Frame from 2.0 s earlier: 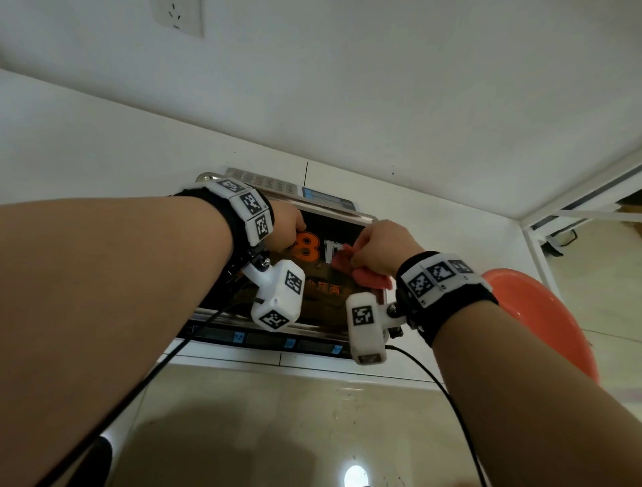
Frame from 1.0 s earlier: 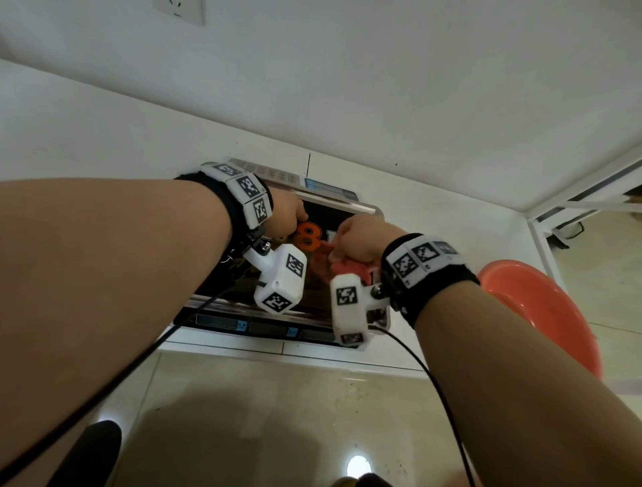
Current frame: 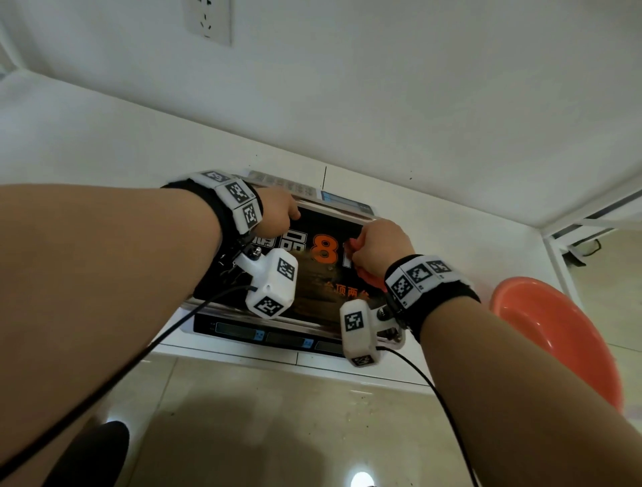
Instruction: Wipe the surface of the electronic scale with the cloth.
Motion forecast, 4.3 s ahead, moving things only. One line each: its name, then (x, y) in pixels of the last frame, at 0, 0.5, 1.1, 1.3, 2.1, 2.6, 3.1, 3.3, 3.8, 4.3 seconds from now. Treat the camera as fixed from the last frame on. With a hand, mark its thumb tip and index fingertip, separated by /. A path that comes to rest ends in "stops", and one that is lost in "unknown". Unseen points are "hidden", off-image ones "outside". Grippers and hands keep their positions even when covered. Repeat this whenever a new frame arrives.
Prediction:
red cloth: (360, 268) (362, 259) (340, 252) (313, 262) (320, 246) (327, 246) (320, 234) (314, 253) (311, 253) (296, 251)
left hand: (279, 215)/(299, 208) (252, 208)/(277, 200) (249, 210)/(260, 203) (251, 211)/(258, 208) (245, 220)/(255, 215) (240, 218)/(258, 214) (238, 217)/(260, 214) (237, 216)/(261, 214) (241, 214)/(258, 211) (241, 218)/(233, 222)
right hand: (354, 244)/(362, 252) (347, 234)/(354, 242) (326, 230)/(331, 236) (300, 250)/(304, 249) (309, 241)/(304, 232) (322, 231)/(315, 228) (330, 236)/(318, 226) (308, 245)/(297, 238) (290, 240)/(284, 239) (284, 240)/(271, 238)

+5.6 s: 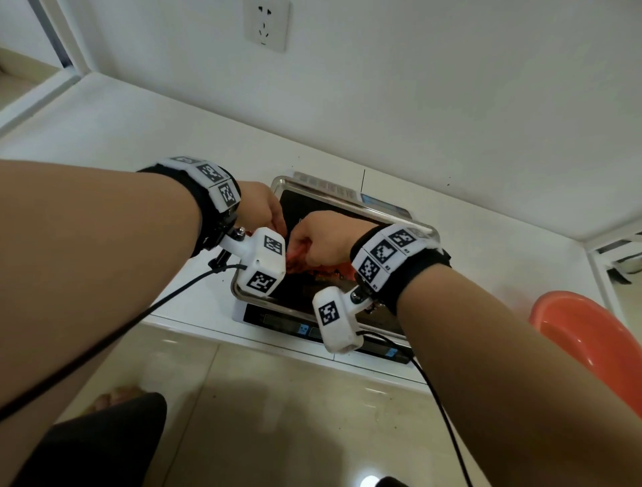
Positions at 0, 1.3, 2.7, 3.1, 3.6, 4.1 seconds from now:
red cloth: (316, 267) (328, 268) (336, 253) (329, 252) (382, 254) (396, 261)
left hand: (277, 237)/(286, 235) (274, 230)/(284, 231) (292, 227)/(307, 228) (296, 230)/(310, 228) (306, 227)/(316, 230) (313, 235)/(327, 231)
right hand: (295, 261)/(292, 261) (331, 260)/(301, 265) (334, 247)/(311, 247) (337, 255)/(320, 252) (385, 248)/(364, 241) (399, 251)/(378, 247)

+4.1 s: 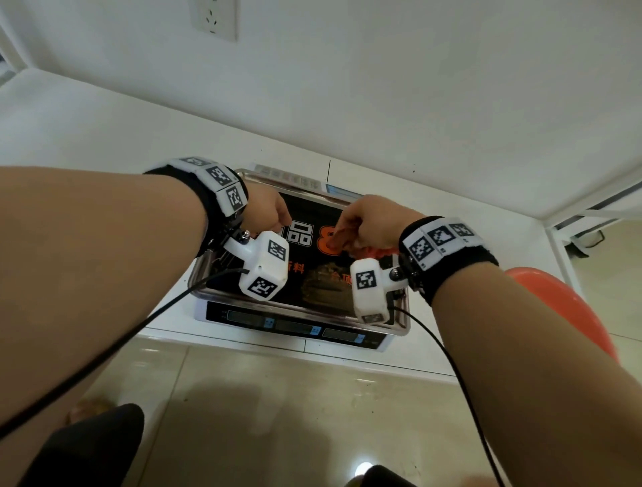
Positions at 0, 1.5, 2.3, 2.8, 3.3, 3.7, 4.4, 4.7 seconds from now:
red cloth: (358, 248) (374, 254) (376, 248) (373, 240) (366, 249) (374, 239) (373, 261) (377, 241)
left hand: (271, 227)/(288, 222) (297, 223)/(311, 214) (286, 227)/(311, 222) (284, 227)/(312, 223) (286, 229)/(313, 223) stops
right hand: (361, 238)/(339, 236) (379, 247)/(364, 243) (368, 236)/(359, 236) (381, 239)/(366, 231) (366, 240)/(365, 246) (363, 231)/(375, 235) (371, 253)/(370, 252) (383, 245)/(373, 235)

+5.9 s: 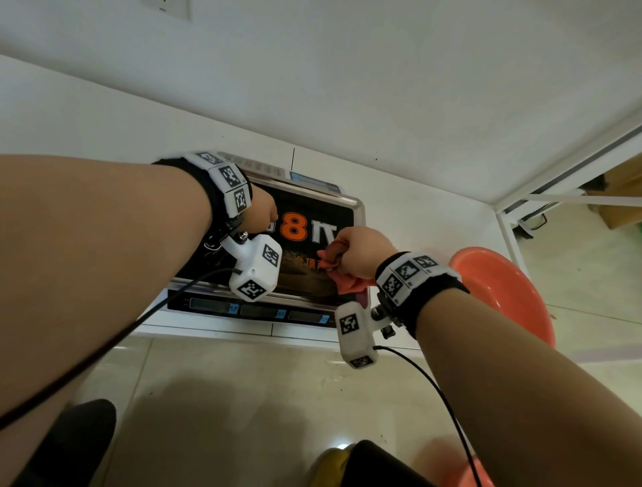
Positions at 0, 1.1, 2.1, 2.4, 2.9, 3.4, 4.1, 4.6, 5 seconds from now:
red cloth: (342, 274) (357, 278) (348, 256) (334, 262) (349, 213) (337, 231) (313, 234) (300, 232) (282, 262)
left hand: (255, 217)/(270, 211) (257, 218)/(270, 210) (259, 216)/(275, 207) (258, 216)/(275, 209) (255, 216)/(272, 208) (251, 212)/(271, 208) (219, 202)/(240, 205) (212, 211)/(237, 214) (213, 214)/(236, 216)
right hand: (338, 264)/(331, 258) (359, 279)/(353, 264) (357, 255)/(346, 236) (329, 253)/(323, 247) (361, 212)/(348, 196) (348, 221)/(335, 211) (322, 222)/(309, 222) (312, 224)/(293, 218) (285, 256)/(269, 260)

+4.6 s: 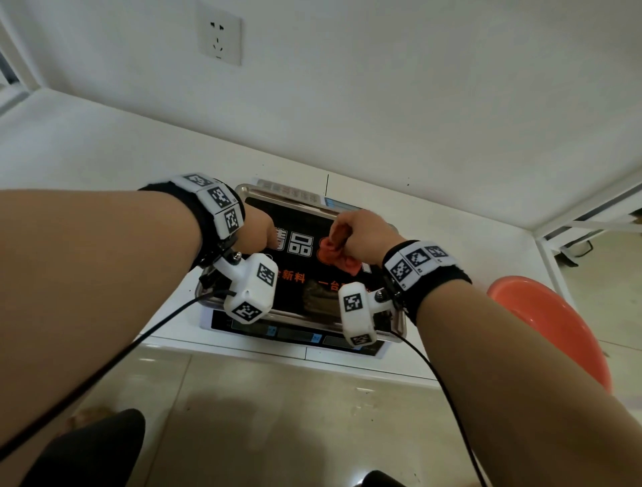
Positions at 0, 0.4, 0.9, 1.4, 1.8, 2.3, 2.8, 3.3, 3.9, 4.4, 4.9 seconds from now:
red cloth: (338, 258) (320, 287) (300, 293) (311, 285) (324, 312) (340, 289) (363, 289) (341, 284) (329, 308) (362, 287) (372, 276)
left hand: (259, 237)/(280, 240) (259, 240)/(278, 241) (262, 243)/(280, 242) (260, 246)/(276, 243) (262, 248)/(276, 244) (292, 247)/(309, 247) (292, 255)/(305, 254) (294, 254)/(309, 255) (292, 257)/(310, 255) (292, 255)/(307, 254) (289, 259)/(304, 256)
right hand: (350, 251)/(331, 244) (323, 281)/(308, 285) (297, 289)/(284, 294) (313, 280)/(294, 278) (317, 303)/(312, 307) (341, 289)/(330, 291) (369, 286)/(351, 284) (340, 279)/(329, 276) (328, 308)/(311, 307) (370, 277)/(351, 276) (374, 264)/(378, 235)

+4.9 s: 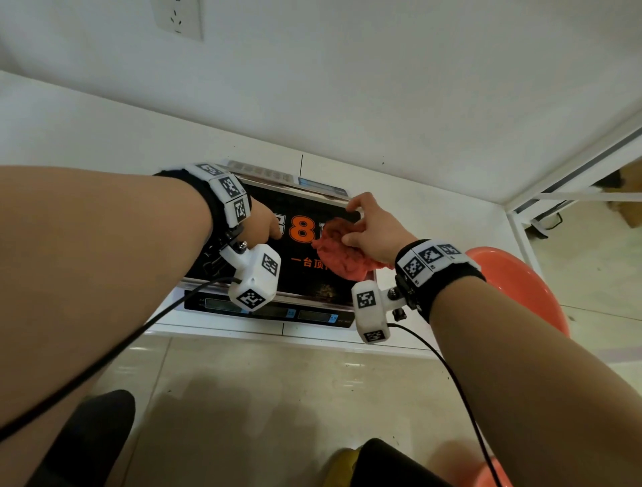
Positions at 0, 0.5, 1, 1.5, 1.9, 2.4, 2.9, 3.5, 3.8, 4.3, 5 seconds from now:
red cloth: (343, 251) (349, 250) (346, 248) (346, 251) (350, 255) (347, 255) (345, 258) (339, 272) (342, 244) (332, 268) (348, 267)
right hand: (344, 238)/(348, 210) (353, 221)/(357, 215) (357, 244)/(359, 244) (352, 245)/(353, 243) (350, 243)/(356, 239) (346, 246)/(348, 243) (340, 256)/(340, 226) (343, 273)/(335, 268) (346, 258)/(338, 249) (345, 275)/(328, 272) (357, 266)/(344, 251)

